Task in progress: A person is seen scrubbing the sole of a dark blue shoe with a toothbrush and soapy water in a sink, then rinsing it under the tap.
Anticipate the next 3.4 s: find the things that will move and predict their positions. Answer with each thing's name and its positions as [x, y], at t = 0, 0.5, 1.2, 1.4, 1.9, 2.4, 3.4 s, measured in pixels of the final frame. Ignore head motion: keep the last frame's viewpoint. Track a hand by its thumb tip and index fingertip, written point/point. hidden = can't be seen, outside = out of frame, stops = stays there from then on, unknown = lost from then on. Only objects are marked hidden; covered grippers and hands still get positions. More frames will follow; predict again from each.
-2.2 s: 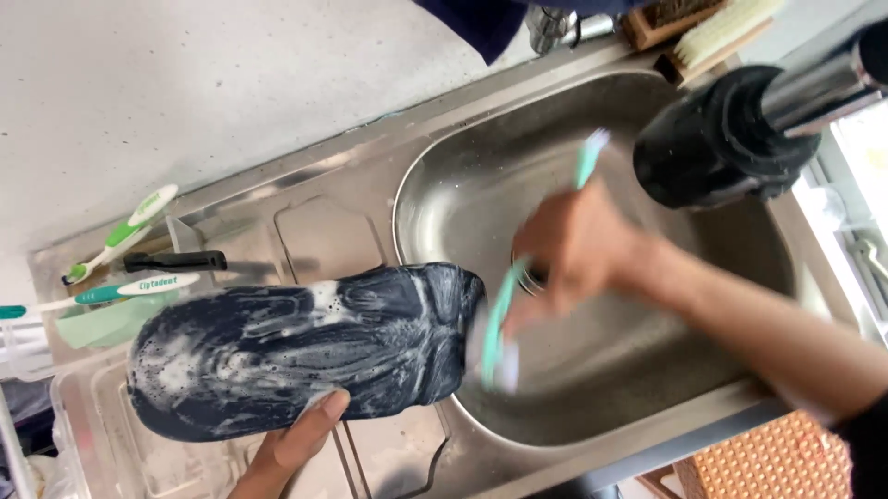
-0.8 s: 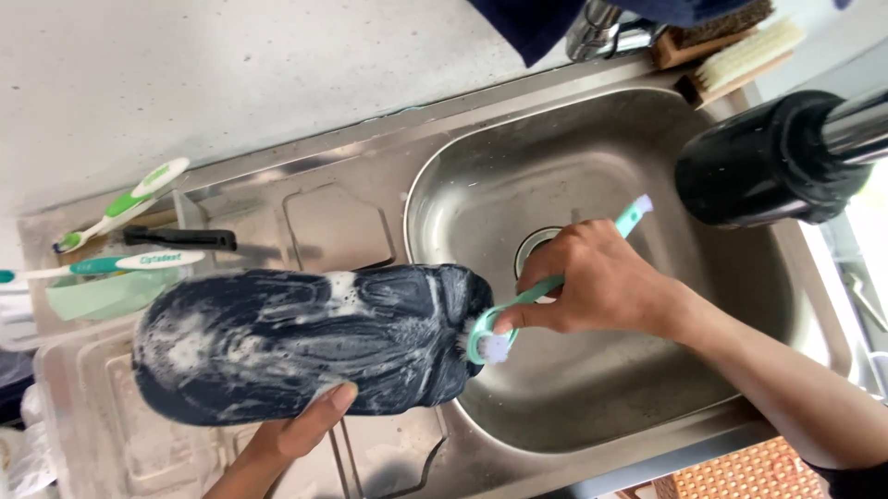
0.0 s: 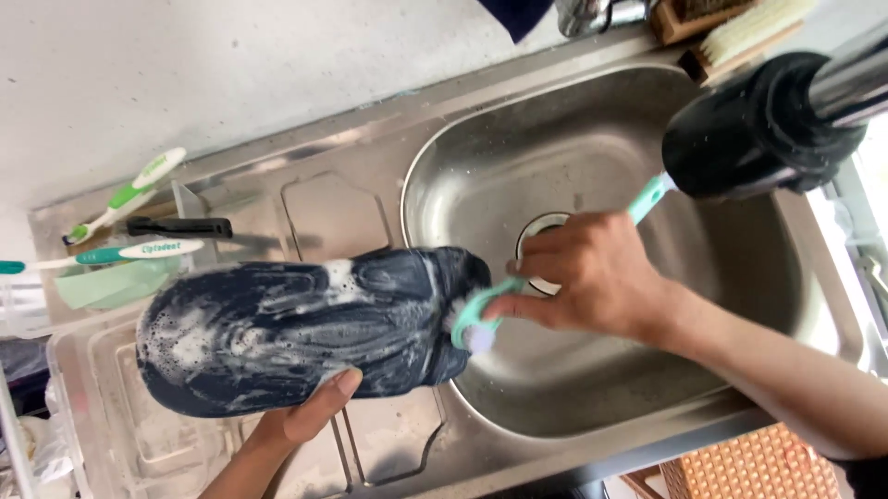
dark blue clog shoe: [312, 333] [314, 330] [351, 326] [356, 319] [374, 314] [362, 335] [348, 332]
mint green scrub brush: [563, 258] [543, 273] [546, 241] [542, 250] [520, 268] [527, 209] [523, 235]
left hand: [345, 375]/[351, 362] [333, 398]/[351, 366] [366, 354]/[402, 360] [345, 350]/[376, 355] [336, 360]/[361, 360] [381, 351]/[406, 349] [387, 383]/[383, 350]
right hand: [497, 286]/[556, 269] [493, 309]/[532, 277] [498, 303]/[528, 256] [486, 306]/[529, 258] [483, 321]/[522, 266] [484, 236]/[525, 226] [484, 260]/[534, 249]

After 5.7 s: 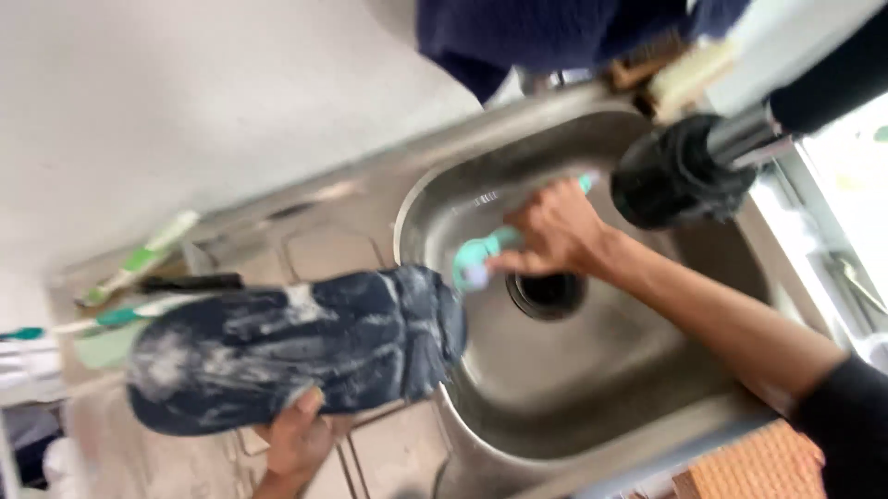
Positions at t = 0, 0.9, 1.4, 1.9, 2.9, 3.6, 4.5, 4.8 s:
dark blue clog shoe: [297, 348] [302, 340] [316, 342] [309, 345] [312, 350] [311, 344] [316, 347] [323, 346]
mint green scrub brush: [516, 233] [517, 277] [506, 297] [515, 268] [535, 260] [524, 261] [526, 269] [522, 308]
left hand: [302, 401]/[284, 373] [336, 391]/[312, 393] [333, 406]/[336, 380] [350, 415]/[329, 378] [317, 399]/[294, 384] [312, 402]/[278, 390] [353, 390]/[326, 386] [348, 389]/[307, 372]
right hand: [486, 297]/[526, 255] [499, 331]/[523, 266] [491, 346]/[493, 284] [489, 254]/[533, 267] [512, 240]/[563, 254] [502, 250]/[547, 264] [501, 250]/[538, 265] [495, 277]/[531, 286]

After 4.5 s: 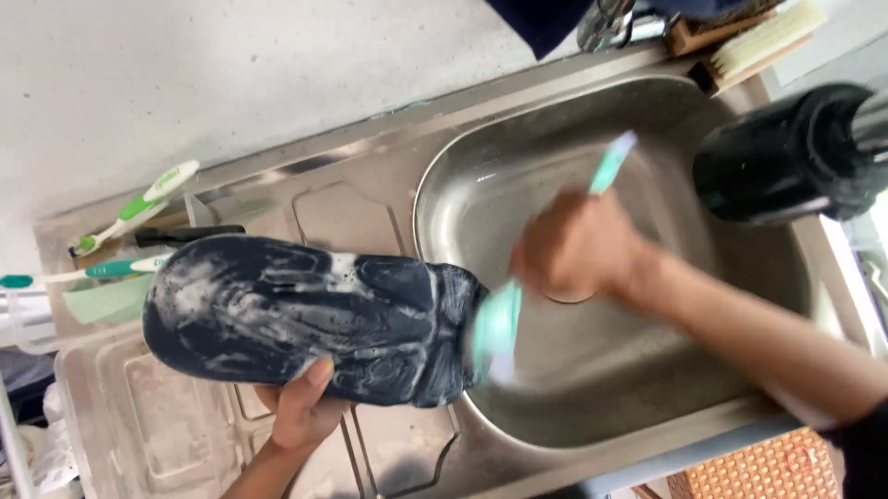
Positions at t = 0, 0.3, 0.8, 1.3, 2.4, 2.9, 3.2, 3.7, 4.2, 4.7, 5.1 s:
dark blue clog shoe: [316, 322] [324, 320] [321, 325] [331, 321] [313, 326] [297, 328] [347, 341] [477, 355] [315, 259] [430, 324] [420, 368]
mint green scrub brush: [544, 256] [536, 297] [534, 288] [544, 249] [554, 241] [526, 271] [529, 283] [605, 276] [605, 300] [518, 283] [480, 344]
left hand: [352, 369]/[325, 363] [347, 366]/[305, 347] [333, 368]/[288, 337] [333, 360]/[283, 321] [311, 365]/[272, 346] [329, 397]/[315, 397] [343, 419]/[308, 332] [495, 435]/[472, 343] [335, 239]/[370, 219] [381, 329]/[386, 272] [355, 375]/[401, 346]
right hand: [519, 234]/[557, 253] [510, 262]/[547, 275] [516, 248]/[550, 263] [521, 231]/[553, 249] [531, 232]/[562, 249] [501, 251]/[549, 271] [532, 283]/[548, 294] [600, 328]/[610, 343] [563, 309]/[557, 321] [502, 357]/[504, 244] [463, 439]/[442, 260]

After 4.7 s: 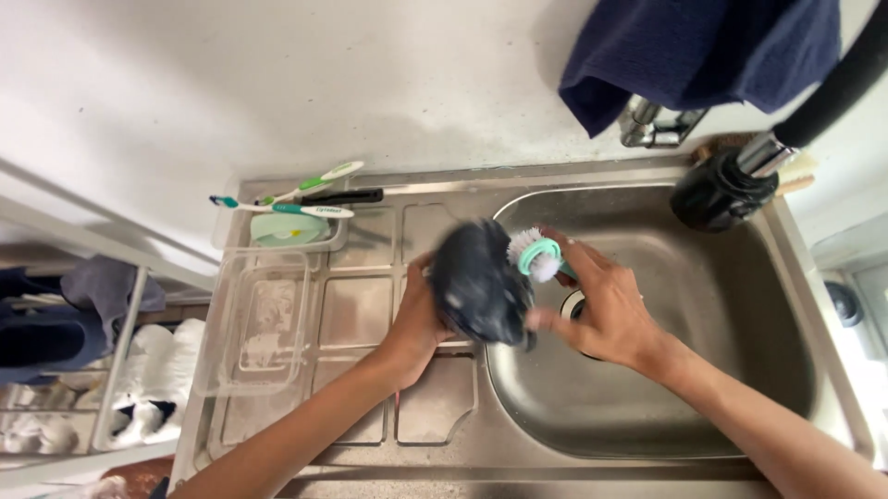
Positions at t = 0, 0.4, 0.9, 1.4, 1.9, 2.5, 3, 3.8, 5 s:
dark blue clog shoe: [480, 283] [467, 304] [444, 286] [394, 295] [498, 303] [520, 314] [608, 276] [639, 226] [632, 240]
mint green scrub brush: [548, 263] [513, 291] [506, 335] [660, 232] [649, 183] [657, 291] [779, 259] [784, 252] [758, 236]
chrome tap lever: [680, 129] [680, 129] [680, 129] [680, 129] [673, 109] [680, 137] stops
left hand: [449, 268]/[458, 245] [424, 294]/[455, 296] [451, 347]/[443, 267] [394, 342]/[379, 311] [513, 363]/[474, 238] [532, 380]/[532, 265] [609, 340]/[604, 199] [648, 285]/[670, 166] [693, 259]/[688, 188]
right hand: [526, 315]/[543, 238] [483, 375]/[502, 224] [505, 373]/[512, 250] [641, 242]/[629, 223] [663, 194]/[667, 174] [632, 288]/[644, 298] [687, 240]/[703, 253] [667, 252]/[678, 246] [684, 274]/[701, 276]

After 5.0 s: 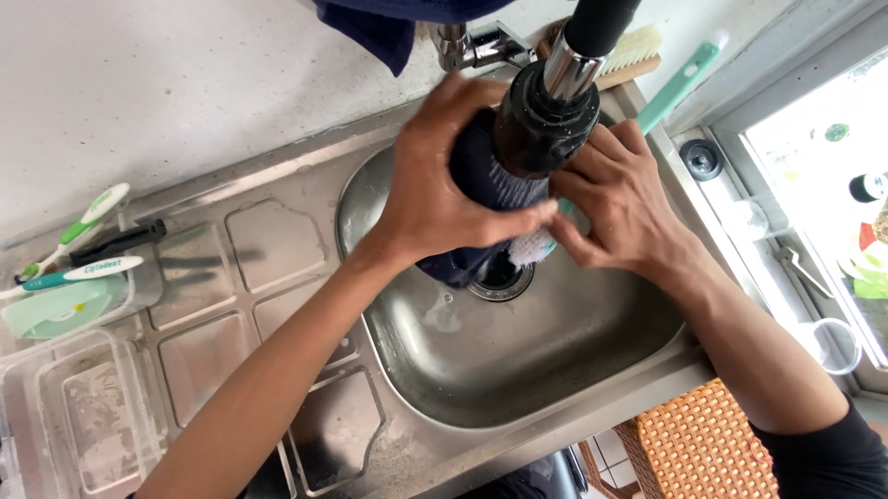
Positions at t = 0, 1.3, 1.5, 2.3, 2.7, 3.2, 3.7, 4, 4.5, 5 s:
dark blue clog shoe: [475, 201] [452, 225] [444, 221] [441, 225] [449, 227] [447, 229] [451, 225] [450, 222] stops
mint green scrub brush: [610, 146] [600, 193] [587, 196] [509, 217] [501, 230] [503, 228] [505, 221] stops
left hand: [546, 203]/[515, 120] [498, 204]/[485, 163] [493, 185]/[503, 127] [506, 159]/[534, 122] [502, 149]/[531, 145] [503, 163]/[519, 151] [503, 164]/[507, 158] [502, 164]/[507, 158] [493, 168]/[506, 153] [499, 163]/[508, 150]
right hand: [548, 212]/[569, 202] [568, 166]/[577, 206] [550, 203]/[538, 186] [507, 234]/[524, 195] [492, 246]/[512, 196] [496, 248]/[516, 197] [501, 240]/[510, 195] [504, 238]/[510, 194] [503, 237]/[511, 183] [505, 239]/[514, 185]

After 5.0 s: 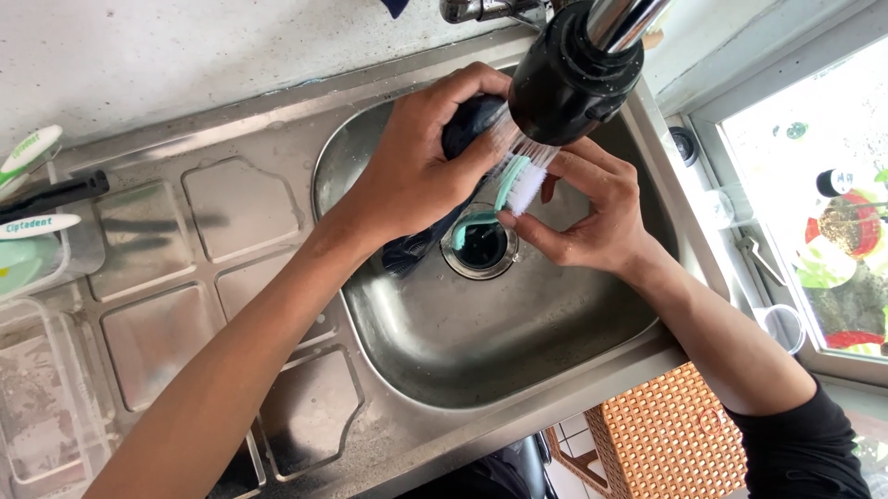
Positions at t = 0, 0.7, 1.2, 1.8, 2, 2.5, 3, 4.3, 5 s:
dark blue clog shoe: [447, 187] [441, 185] [470, 195] [475, 200] [422, 157] [223, 210] [200, 271] [104, 467] [51, 498]
mint green scrub brush: [508, 194] [539, 160] [564, 7] [545, 3] [511, 132] [492, 143] [457, 165] [77, 297] outside
chrome tap lever: [508, 6] [508, 6] [508, 6] outside outside outside outside hidden hidden
left hand: [511, 127]/[522, 113] [502, 157]/[520, 78] [525, 195]/[526, 133] [519, 190]/[530, 150] [423, 118]/[420, 65] [177, 227]/[148, 97] [113, 313]/outside outside/[94, 475] outside/[18, 487]
right hand: [505, 214]/[517, 155] [561, 135]/[560, 106] [578, 41]/[577, 53] [544, 9]/outside [513, 90]/[528, 36] [479, 139]/[492, 81] [445, 187]/[440, 124] [94, 302]/[37, 323] outside

